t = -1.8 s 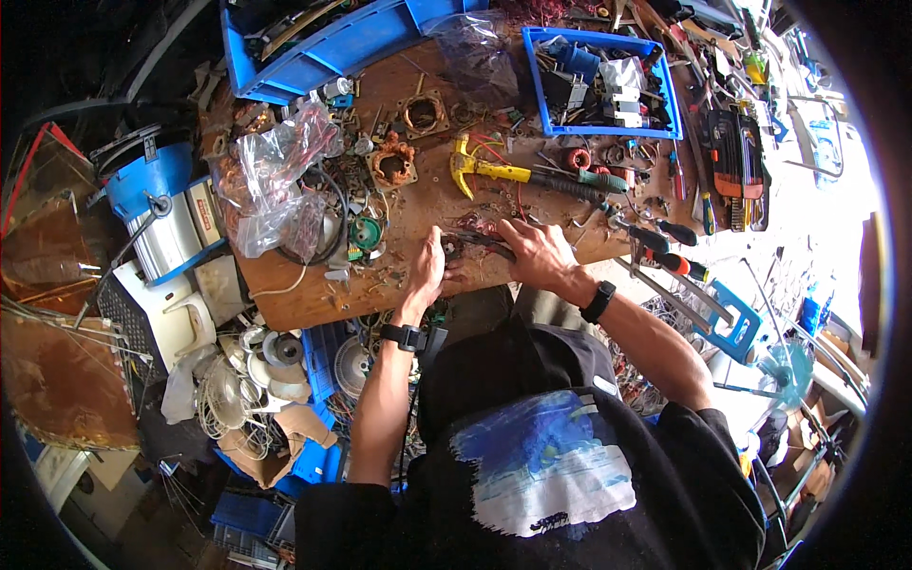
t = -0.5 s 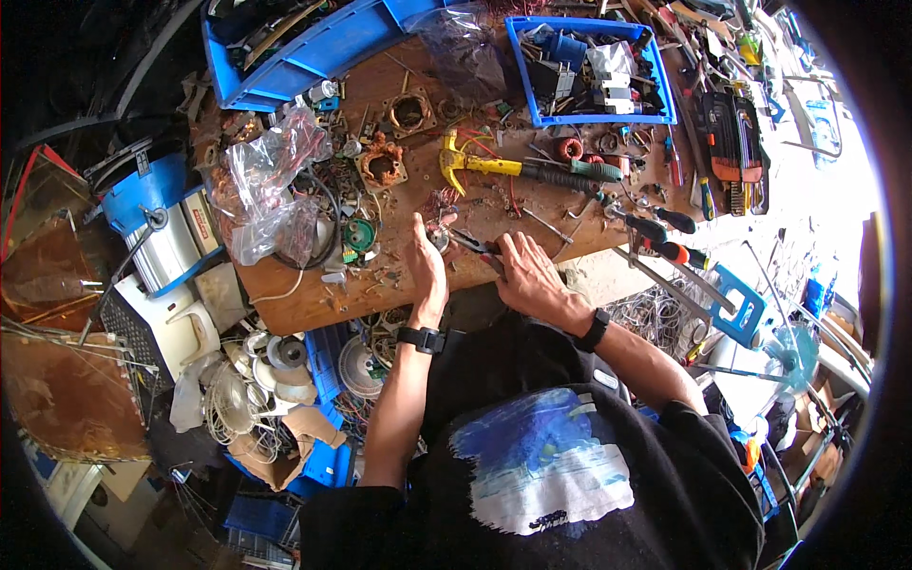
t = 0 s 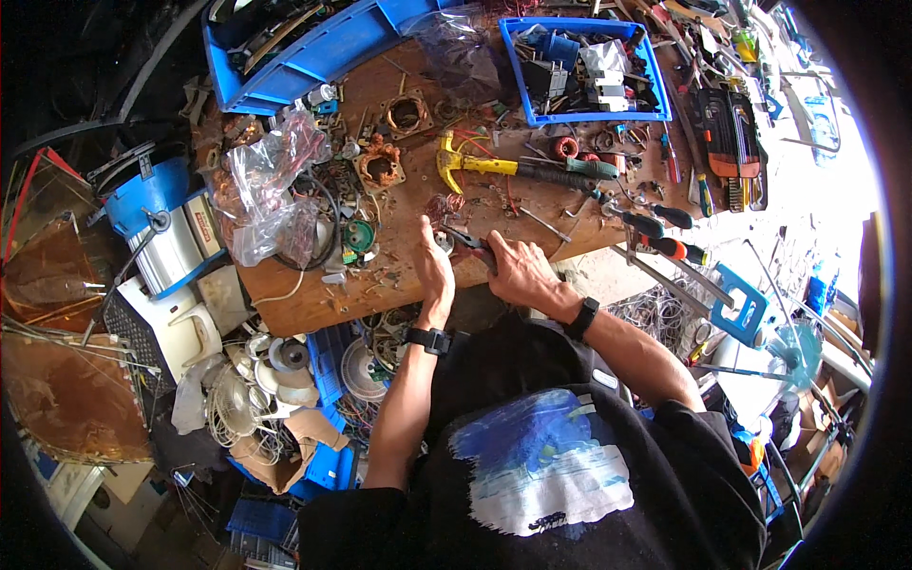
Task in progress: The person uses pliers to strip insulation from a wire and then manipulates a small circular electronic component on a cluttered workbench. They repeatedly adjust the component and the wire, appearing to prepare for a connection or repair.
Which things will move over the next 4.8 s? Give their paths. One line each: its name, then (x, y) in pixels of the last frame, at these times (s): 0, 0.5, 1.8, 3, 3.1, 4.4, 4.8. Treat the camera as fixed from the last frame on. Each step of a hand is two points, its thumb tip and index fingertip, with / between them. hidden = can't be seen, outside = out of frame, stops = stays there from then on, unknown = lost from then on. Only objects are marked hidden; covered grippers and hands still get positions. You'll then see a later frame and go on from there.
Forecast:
red-handled needle-nose pliers: (476, 245) (484, 244) (475, 234) (474, 243) (474, 244) (479, 238) (475, 220)
left hand: (421, 219)/(450, 226) (427, 227)/(447, 235) (419, 215)/(442, 230) (418, 223)/(432, 218) (420, 224)/(432, 219) (422, 215)/(446, 239) (421, 205)/(444, 226)
right hand: (497, 265)/(494, 246) (502, 261)/(499, 242) (492, 250)/(490, 232) (482, 260)/(488, 251) (483, 263)/(488, 254) (491, 249)/(493, 235) (485, 230)/(491, 217)

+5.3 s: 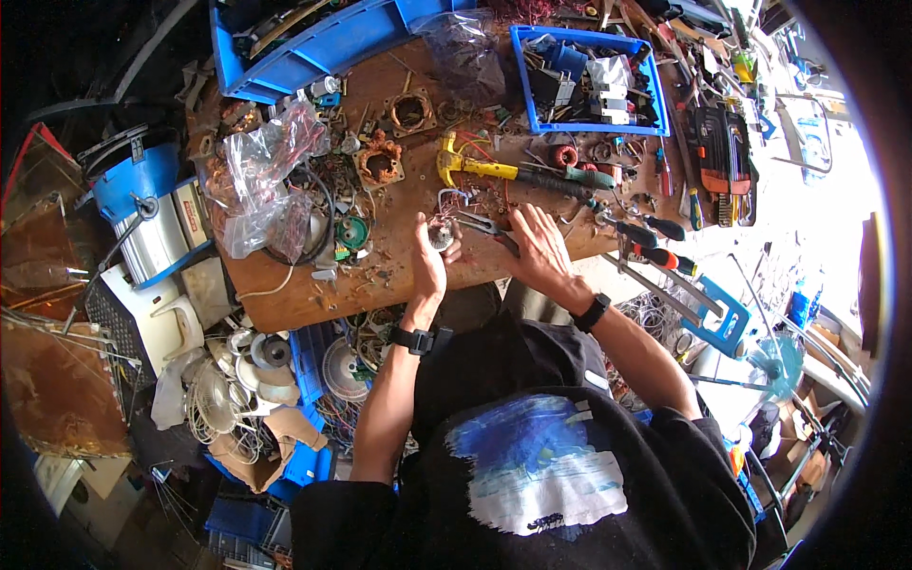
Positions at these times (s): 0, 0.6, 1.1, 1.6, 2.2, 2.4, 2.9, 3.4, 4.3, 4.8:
red-handled needle-nose pliers: (494, 229) (501, 259) (492, 265) (489, 276) (488, 256) (487, 259) (486, 274) (490, 272) (496, 256) (501, 264)
small round motor with wire lead: (442, 235) (451, 240) (452, 248) (452, 254) (446, 242) (445, 244) (446, 253) (451, 255) (443, 262) (458, 275)
left hand: (419, 214)/(454, 231) (427, 219)/(462, 225) (439, 231)/(459, 242) (438, 237)/(452, 251) (431, 220)/(451, 231) (431, 224)/(448, 231) (442, 244)/(445, 232) (441, 239)/(454, 233) (412, 234)/(451, 249) (446, 234)/(465, 262)
right hand: (505, 244)/(513, 225) (515, 283)/(518, 261) (514, 286)/(512, 261) (507, 301)/(503, 277) (509, 276)/(506, 253) (508, 281)/(502, 257) (503, 301)/(498, 277) (505, 295)/(504, 272) (514, 266)/(518, 243) (517, 274)/(522, 256)

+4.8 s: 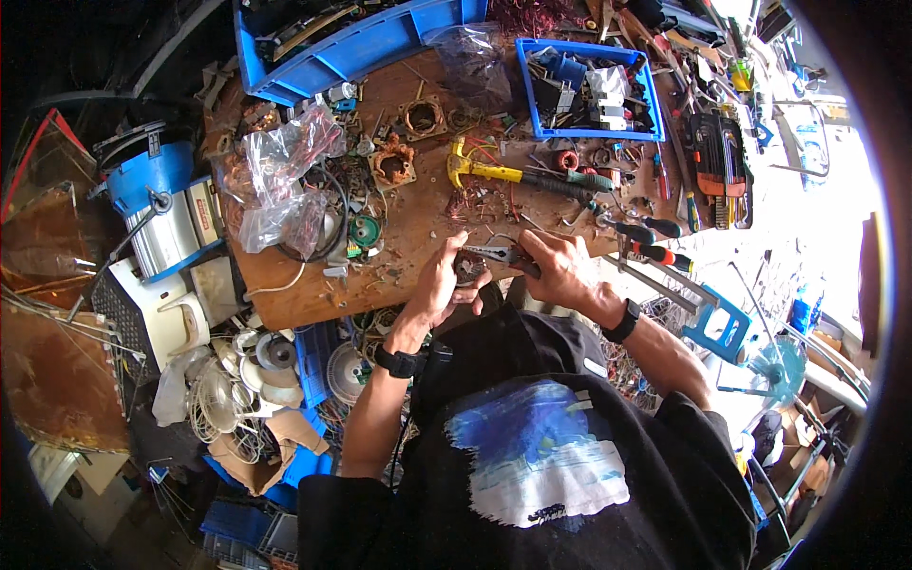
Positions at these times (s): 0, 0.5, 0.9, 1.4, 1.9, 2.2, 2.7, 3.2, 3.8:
red-handled needle-nose pliers: (507, 256) (534, 226) (524, 213) (535, 210) (535, 210) (518, 209) (513, 220) stops
left hand: (456, 228)/(474, 255) (429, 240)/(458, 261) (449, 252)/(469, 251) (471, 290)/(456, 242) (465, 267)/(462, 240) (478, 266)/(454, 229) (489, 276)/(458, 242) (479, 276)/(463, 244) (472, 275)/(460, 243)
right hand: (522, 267)/(527, 248) (521, 259)/(523, 247) (493, 242)/(492, 243) (511, 228)/(505, 241) (503, 237)/(504, 247) (488, 246)/(493, 246) (485, 249)/(486, 259) (490, 255)/(482, 255) (496, 254)/(487, 252)

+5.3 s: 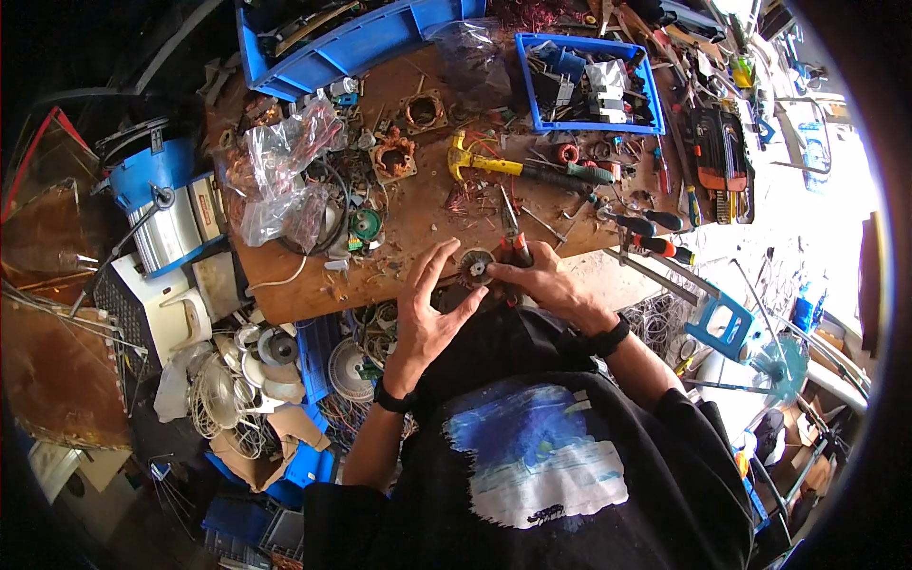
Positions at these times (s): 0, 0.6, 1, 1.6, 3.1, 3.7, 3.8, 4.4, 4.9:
red-handled needle-nose pliers: (513, 234) (522, 217) (516, 222) (516, 212) (503, 215) (517, 219) (515, 221) (505, 263) (502, 264)
small round motor with wire lead: (476, 268) (482, 252) (479, 259) (488, 249) (483, 254) (469, 251) (468, 254) (456, 238) (453, 236)
left hand: (480, 285)/(457, 241) (481, 272)/(463, 227) (485, 279)/(468, 243) (472, 269)/(464, 265) (467, 268)/(457, 286) (439, 255)/(442, 267) (443, 254)/(443, 247) (449, 253)/(443, 234) (446, 251)/(431, 232)
right hand: (490, 267)/(495, 273) (498, 239)/(489, 247) (492, 242)/(486, 250) (498, 228)/(491, 240) (486, 238)/(483, 246) (492, 248)/(486, 239) (491, 250)/(486, 240) (524, 281)/(526, 264) (521, 284)/(519, 264)

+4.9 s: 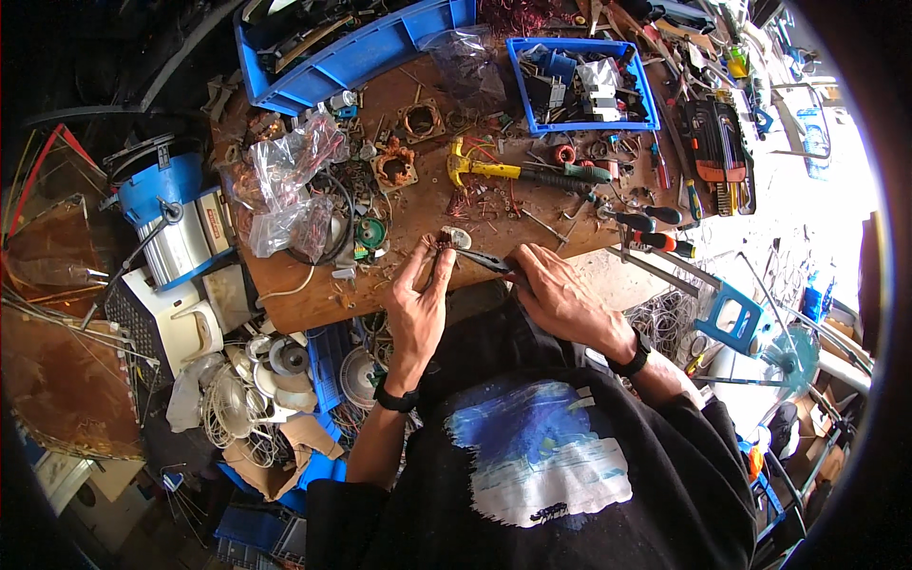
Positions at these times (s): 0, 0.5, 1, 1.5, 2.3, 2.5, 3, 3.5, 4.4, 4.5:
red-handled needle-nose pliers: (502, 265) (507, 276) (528, 285) (542, 279) (532, 260) (526, 255) (532, 267) (542, 263) (508, 235) (508, 235)
small round motor with wire lead: (453, 239) (461, 245) (483, 253) (494, 253) (478, 224) (477, 225) (484, 234) (465, 240) (441, 233) (440, 233)
left hand: (447, 254)/(432, 236) (443, 251)/(446, 232) (457, 247)/(477, 246) (470, 239)/(491, 236) (453, 216)/(475, 214) (448, 216)/(467, 215) (453, 227)/(477, 220) (430, 229)/(454, 224) (415, 229)/(428, 227) (415, 228)/(429, 227)
right hand: (521, 283)/(519, 264) (522, 296)/(522, 275) (546, 309)/(532, 281) (558, 317)/(549, 310) (557, 304)/(543, 297) (544, 286)/(531, 258) (549, 292)/(540, 269) (561, 313)/(552, 295) (528, 260)/(521, 234) (530, 260)/(523, 233)

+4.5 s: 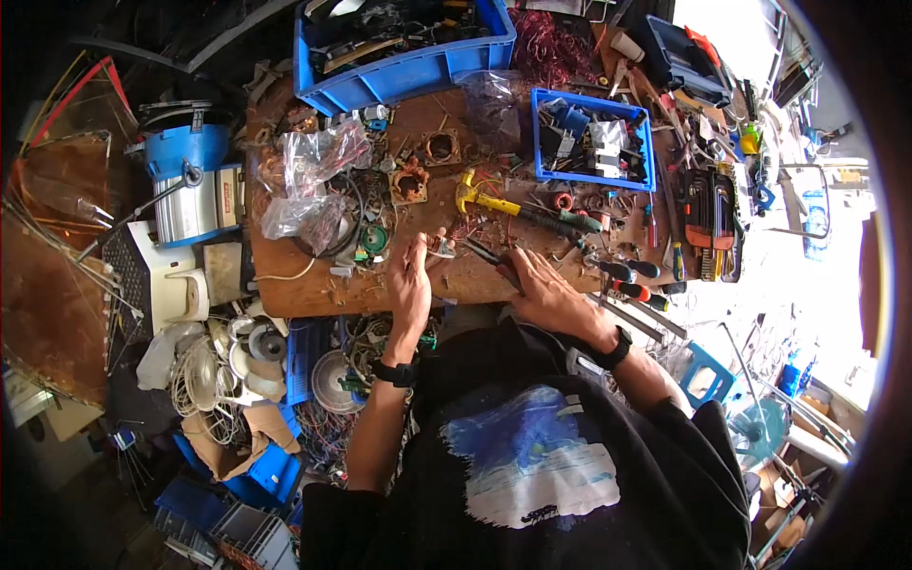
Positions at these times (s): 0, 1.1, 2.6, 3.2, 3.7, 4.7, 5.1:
red-handled needle-nose pliers: (497, 261) (498, 265) (492, 284) (506, 244) (499, 251) stops
small round motor with wire lead: (439, 248) (439, 243) (459, 244) (434, 222) (439, 228) (446, 225) (446, 225)
left hand: (418, 239)/(430, 241) (422, 231)/(433, 231) (437, 235)/(452, 233) (420, 216)/(432, 209) (421, 219)/(432, 218) (426, 217)/(441, 219) (428, 217)/(442, 219)
right hand: (513, 286)/(511, 261) (516, 300)/(504, 272) (531, 329)/(517, 318) (517, 267)/(518, 238) (514, 275)/(510, 250) stops

